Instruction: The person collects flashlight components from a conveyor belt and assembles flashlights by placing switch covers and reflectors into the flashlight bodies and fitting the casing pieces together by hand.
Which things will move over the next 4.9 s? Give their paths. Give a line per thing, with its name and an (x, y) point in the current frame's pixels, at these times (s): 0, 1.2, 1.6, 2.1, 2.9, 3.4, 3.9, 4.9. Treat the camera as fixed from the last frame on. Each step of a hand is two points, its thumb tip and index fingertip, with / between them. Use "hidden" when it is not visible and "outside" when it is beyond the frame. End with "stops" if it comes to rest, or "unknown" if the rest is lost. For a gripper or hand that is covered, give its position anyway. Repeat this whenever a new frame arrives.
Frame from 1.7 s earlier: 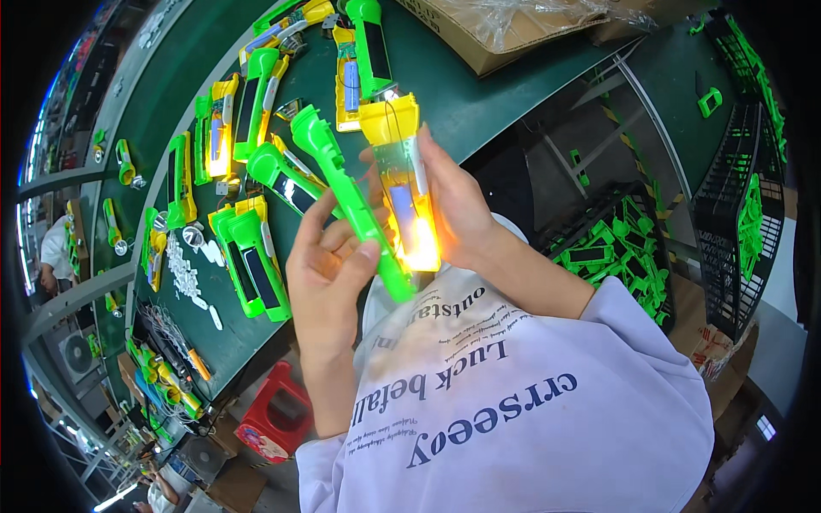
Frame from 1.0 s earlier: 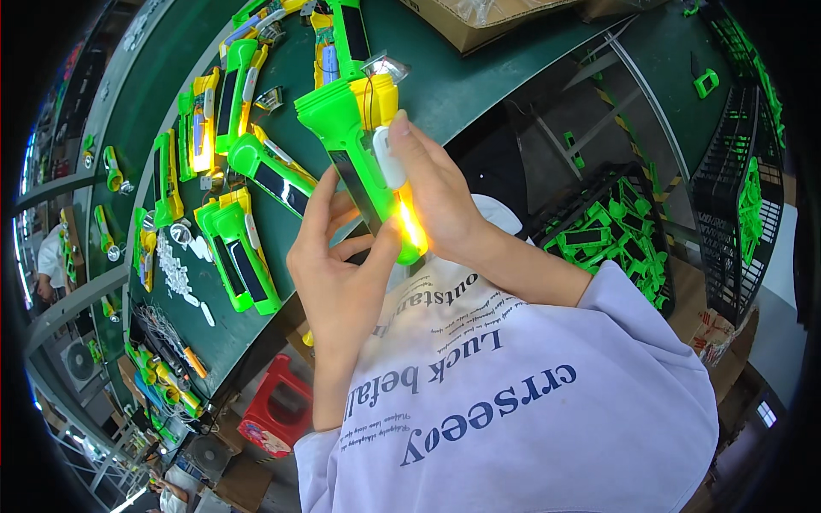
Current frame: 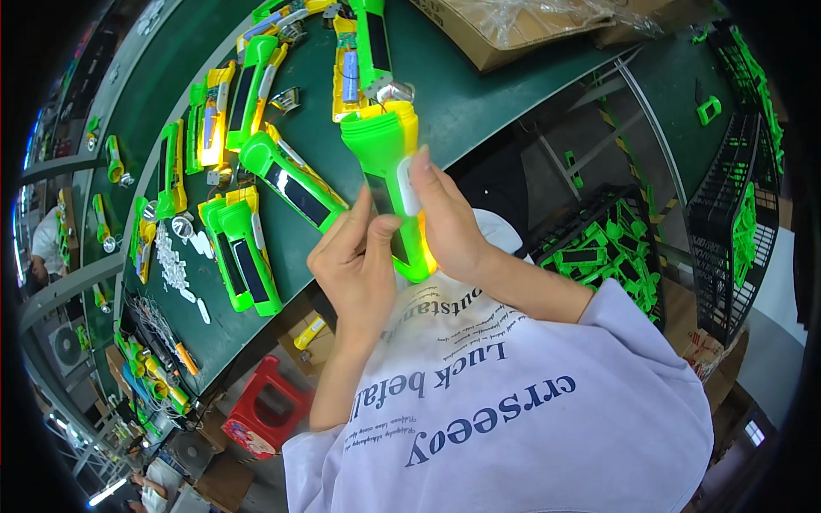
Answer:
green and yellow flashlight: (395, 190) (443, 173) (444, 169) (450, 173) (449, 175) (448, 177) (434, 195) (440, 201)
white oval switch cover: (205, 246) (205, 246) (205, 246) (210, 250) (207, 280) (207, 274) (196, 277) (407, 207)
left hand: (398, 224)/(362, 182) (194, 279)/(188, 281) (185, 276)/(183, 277) (218, 248)/(211, 254) (218, 284)/(207, 270) (216, 283)/(207, 261) (209, 281)/(193, 264) (407, 225)/(404, 209)
right hand: (425, 145)/(374, 162) (411, 203)/(425, 160) (412, 198)/(426, 157) (416, 202)/(429, 160) (418, 206)/(423, 155) (416, 212)/(423, 162) (408, 236)/(407, 181) (413, 242)/(409, 177)

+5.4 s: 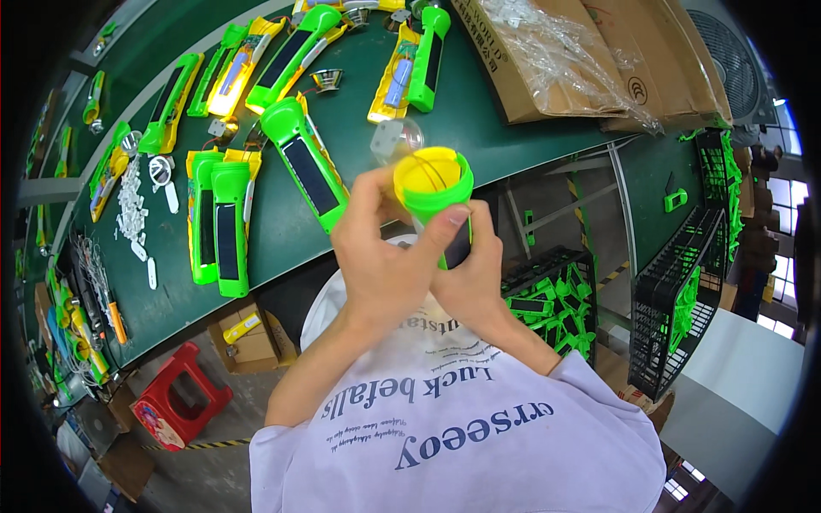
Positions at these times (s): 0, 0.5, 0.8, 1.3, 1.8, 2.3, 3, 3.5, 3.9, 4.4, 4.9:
green and yellow flashlight: (439, 205) (426, 202) (410, 203) (407, 197) (415, 199) (428, 202) (432, 235) (479, 215) (474, 211) (473, 210) (468, 225)
small white switch button: hidden hidden hidden hidden hidden hidden hidden hidden (142, 201) (216, 203) (458, 227)
left hand: (448, 203)/(412, 165) (460, 201)/(429, 176) (448, 188)/(406, 152) (433, 195)/(389, 157) (451, 205)/(419, 173) (440, 215)/(430, 176) (455, 182)/(418, 169) (161, 196)/(154, 186) (144, 201)/(139, 195) (142, 179)/(140, 178) (445, 229)/(450, 211)
right hand: (406, 253)/(442, 204) (410, 247)/(441, 200) (400, 255)/(417, 209) (379, 257)/(406, 218) (387, 251)/(421, 207) (392, 249)/(428, 208) (453, 277)/(429, 241) (509, 259)/(472, 219) (500, 255)/(467, 215) (486, 263)/(444, 220) (465, 301)/(451, 284)

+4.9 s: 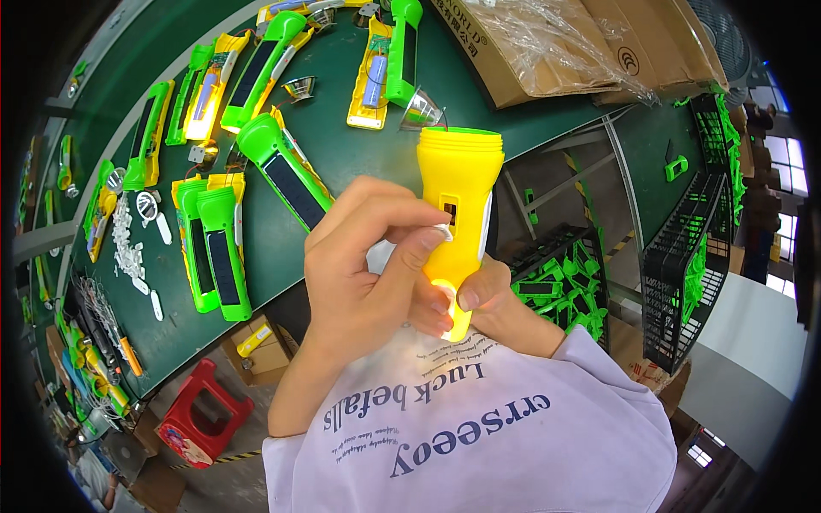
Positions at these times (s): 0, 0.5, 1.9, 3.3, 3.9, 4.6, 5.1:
green and yellow flashlight: (455, 224) (442, 236) (440, 257) (123, 69) stops
green and yellow flashlight: hidden hidden hidden outside (307, 11) (374, 211) (336, 219)
left hand: (430, 235)/(433, 217) (424, 232)/(410, 221) (466, 228)/(481, 199) outside (260, 24)/outside (398, 243)/(371, 164) (317, 233)/(276, 174)
right hand: (459, 306)/(444, 288) (437, 311)/(411, 277) (449, 315)/(417, 282) (416, 189)/(418, 164) (421, 145)/(422, 125) (391, 168)/(353, 163) (390, 177)/(340, 179)

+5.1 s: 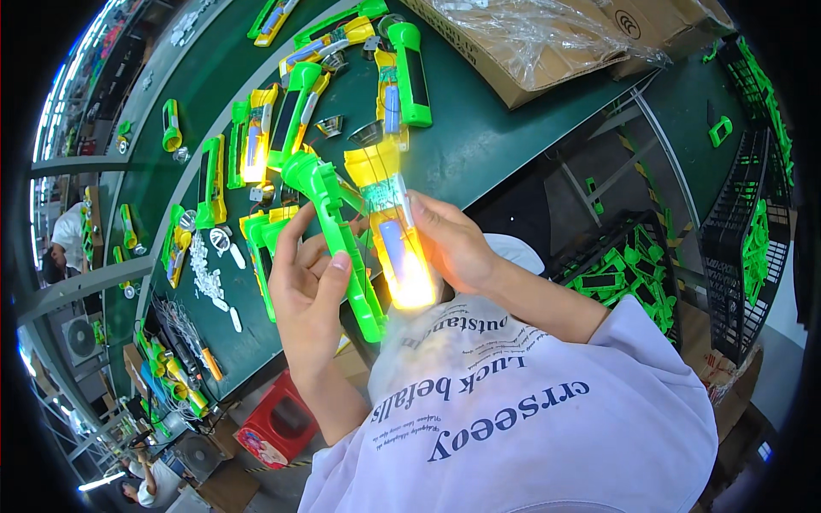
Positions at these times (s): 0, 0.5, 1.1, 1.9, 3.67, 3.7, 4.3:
green and yellow flashlight: (369, 237) (377, 234) (382, 219) (423, 215) (488, 165) (489, 165) (467, 195)
white oval switch cover: (237, 255) (237, 255) (237, 255) (237, 255) (237, 255) (237, 255) (239, 276)
left hand: (348, 251)/(316, 206) (385, 262)/(333, 204) (395, 244)/(332, 191) (431, 223)/(401, 208) (230, 287)/(229, 278) (236, 286)/(231, 276) (244, 284)/(234, 271)
right hand: (413, 195)/(373, 202) (404, 213)/(382, 187) (410, 217)/(386, 187) (442, 238)/(422, 178) (456, 186)/(473, 159) (457, 185)/(473, 158) (444, 235)/(440, 182)

